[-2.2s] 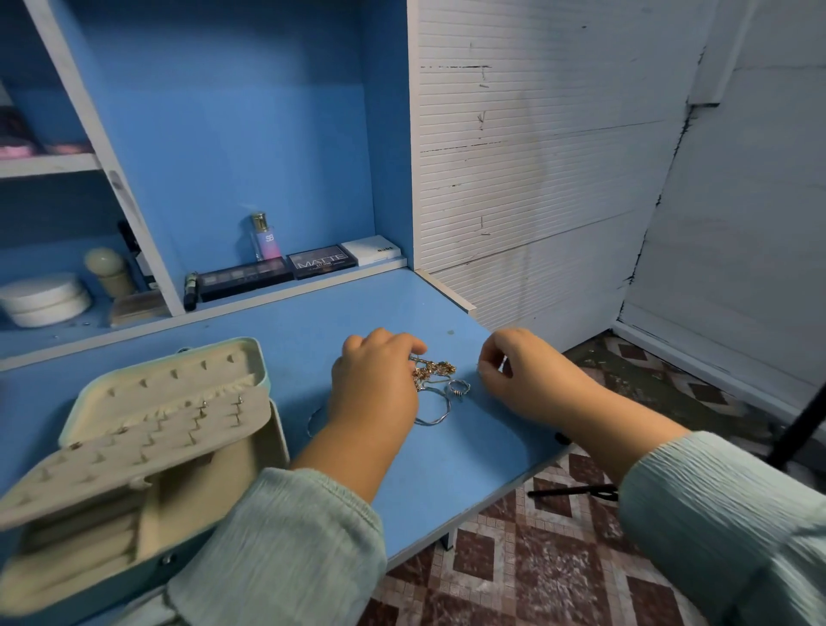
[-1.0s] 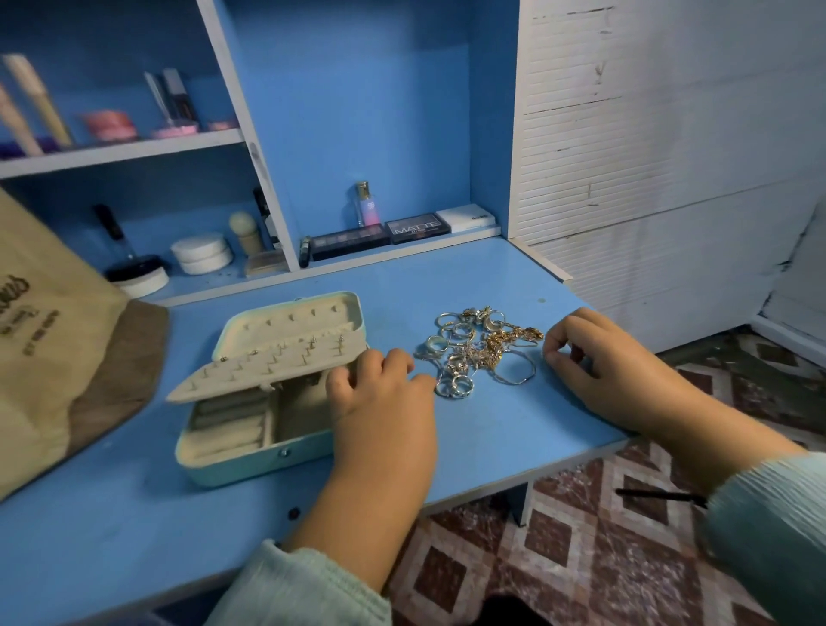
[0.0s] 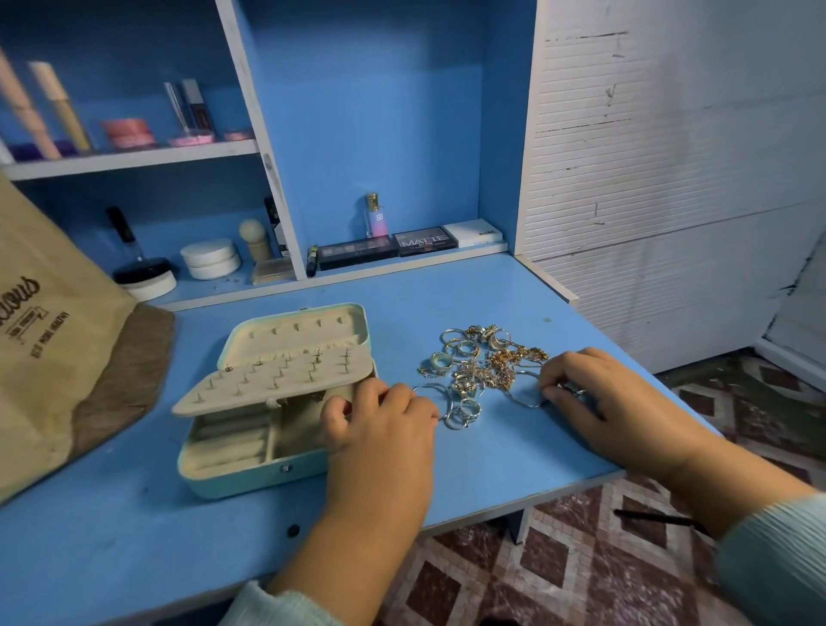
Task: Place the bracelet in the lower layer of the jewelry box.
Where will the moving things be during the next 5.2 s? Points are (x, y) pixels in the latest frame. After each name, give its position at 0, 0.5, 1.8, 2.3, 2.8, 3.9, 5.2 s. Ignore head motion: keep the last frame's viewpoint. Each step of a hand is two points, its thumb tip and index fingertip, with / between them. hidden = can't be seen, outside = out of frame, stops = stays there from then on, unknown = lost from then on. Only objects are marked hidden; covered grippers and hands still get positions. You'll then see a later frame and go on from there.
left hand: (421, 422)/(424, 427) (442, 390)/(491, 342) (488, 371)/(479, 383) (478, 361)/(467, 375) (465, 358)/(457, 378) (468, 353)/(455, 378) (456, 314)/(464, 307)
right hand: (545, 392)/(539, 393) (535, 387)/(537, 396) (556, 367)/(563, 374) (534, 367)/(541, 371) (518, 342)/(500, 341) (544, 330)/(553, 340) (551, 302)/(548, 305)

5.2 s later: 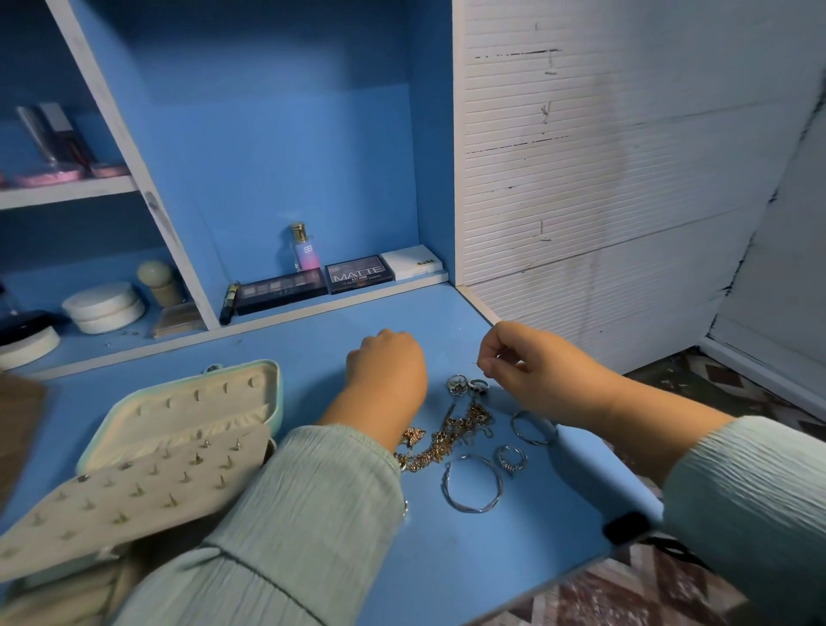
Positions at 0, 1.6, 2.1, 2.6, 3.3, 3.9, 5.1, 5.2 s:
mint green jewelry box: (142, 497) (162, 526) (198, 493) (230, 491) (221, 488) (197, 506) (198, 518) (198, 517)
left hand: (382, 371)/(395, 357) (192, 379)/(187, 413) (182, 378)/(210, 377) (208, 339)/(211, 341) (198, 360)/(211, 368) (194, 383)/(216, 408) (257, 410)/(248, 415) (258, 411)/(249, 417)
right hand: (483, 358)/(479, 363) (245, 495)/(230, 514) (233, 433)/(234, 435) (236, 417)/(247, 418) (233, 407)/(251, 412) (238, 419)/(267, 400) (236, 431)/(260, 404) (236, 431)/(261, 405)

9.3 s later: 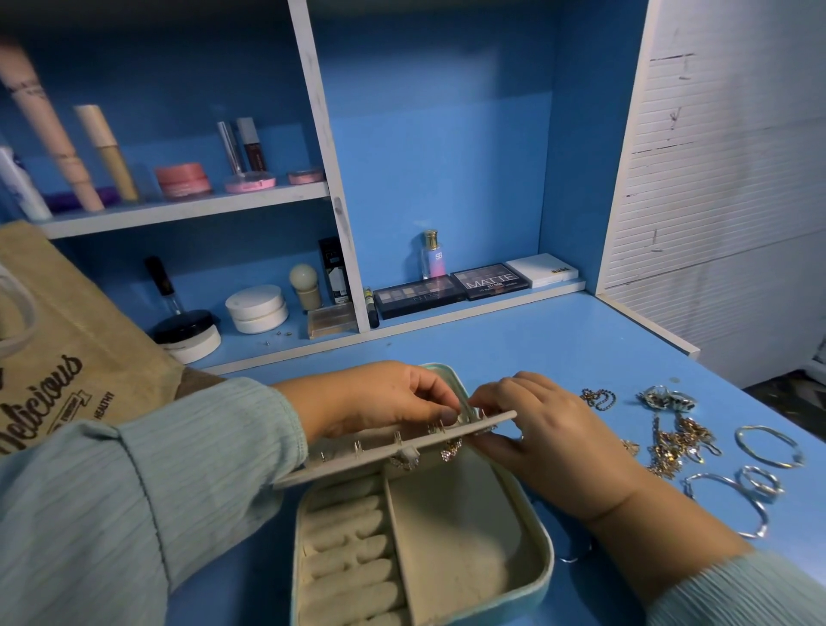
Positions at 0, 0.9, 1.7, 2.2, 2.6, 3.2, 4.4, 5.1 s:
mint green jewelry box: (417, 511) (417, 509) (416, 507) (415, 506) (415, 506) (416, 506) (414, 503) (384, 528)
left hand: (458, 418)/(463, 415) (459, 411)/(468, 417) (464, 416)/(470, 416) (459, 413)/(468, 415) (464, 413)/(469, 419) (457, 411)/(469, 418) (442, 413)/(460, 414) (343, 335)/(352, 375)
right hand: (464, 424)/(472, 402) (464, 424)/(470, 403) (464, 424)/(469, 404) (464, 427)/(469, 404) (464, 424)/(470, 404) (459, 420)/(470, 402) (458, 428)/(465, 377) (446, 406)/(464, 365)

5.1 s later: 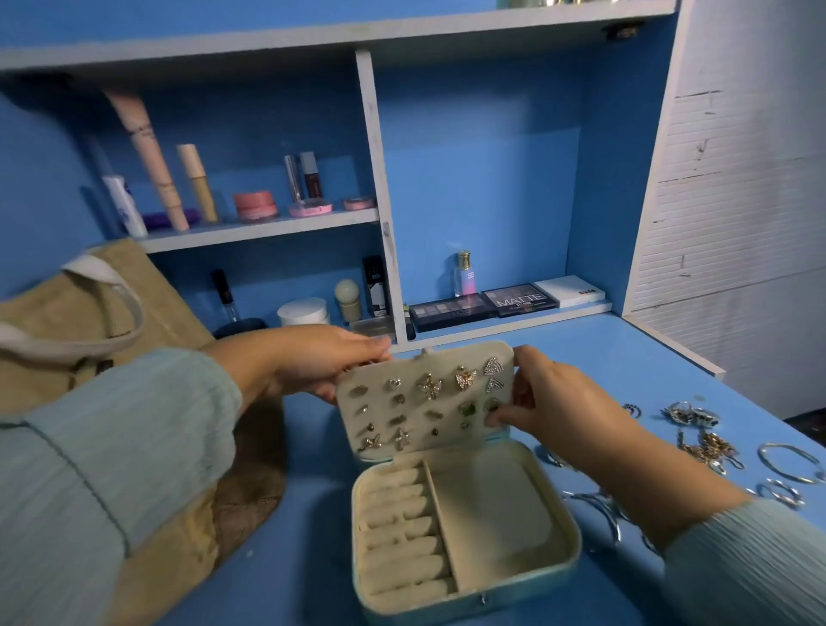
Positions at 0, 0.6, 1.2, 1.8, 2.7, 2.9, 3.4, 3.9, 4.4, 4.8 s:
mint green jewelry box: (452, 484) (431, 500) (442, 497) (469, 550) stops
large silver hoop bracelet: (743, 504) (743, 504) (743, 504) (743, 504) (762, 522) (761, 517) (730, 462) (582, 472) (507, 504) (499, 524)
large silver hoop bracelet: (591, 519) (591, 519) (591, 519) (591, 519) hidden hidden (637, 468) (563, 470) (497, 491) (495, 523)
left hand: (395, 342)/(400, 378) (356, 374)/(358, 383) (344, 408)/(358, 405) (368, 427)/(361, 412) (604, 510)/(586, 511) (598, 505)/(580, 518) (593, 435)/(598, 466) (518, 429)/(527, 469) (480, 454)/(479, 463) (488, 480)/(477, 510)
right hand: (483, 410)/(500, 373) (474, 406)/(473, 381) (491, 402)/(488, 397) (525, 399)/(493, 390) (779, 531)/(748, 519) (766, 516)/(746, 520) (738, 431)/(743, 454) (607, 429)/(609, 472) (516, 467)/(525, 489) (506, 483)/(519, 492)

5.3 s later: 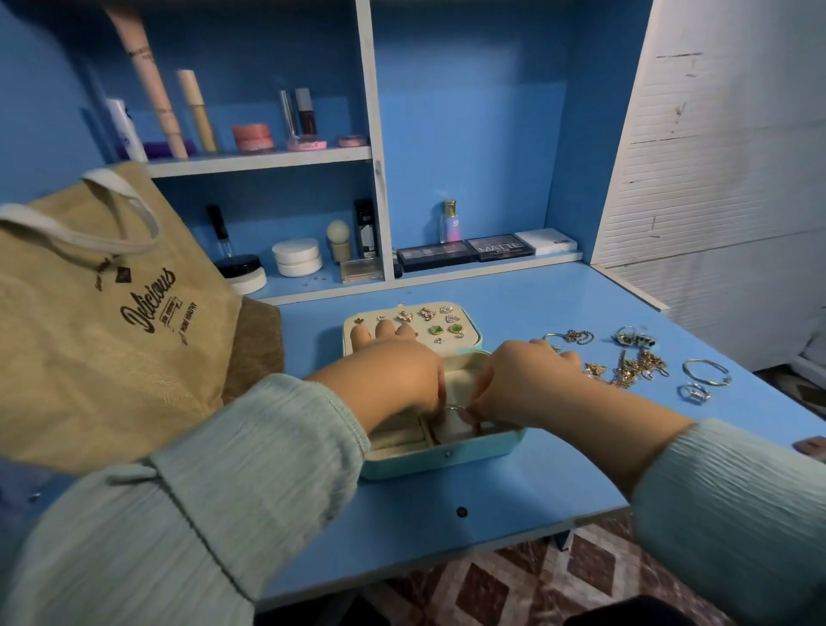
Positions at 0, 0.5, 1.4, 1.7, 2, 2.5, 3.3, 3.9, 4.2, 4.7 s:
medium silver hoop: (706, 372) (706, 372) (706, 372) (706, 372) (706, 372) (710, 370) (667, 344) (564, 324) (528, 334) (465, 376)
medium silver hoop: hidden hidden hidden hidden hidden hidden (544, 322) (555, 324) (524, 334) (461, 377)
left hand: (439, 406)/(435, 381) (439, 397)/(431, 380) (532, 333)/(530, 342) (533, 333)/(523, 343) (537, 339)/(520, 336) (525, 330)/(519, 336) (524, 295)/(525, 307) (541, 312)/(540, 321) (513, 316)/(515, 333) (440, 368)/(427, 352)
right hand: (462, 399)/(478, 384) (466, 399)/(474, 394) (608, 342)/(590, 340) (573, 329)/(557, 323) (663, 330)/(641, 330) (716, 368)/(753, 373) (703, 331)/(697, 337) (579, 307)/(578, 315) (541, 317)/(540, 321) (470, 359)/(478, 356)

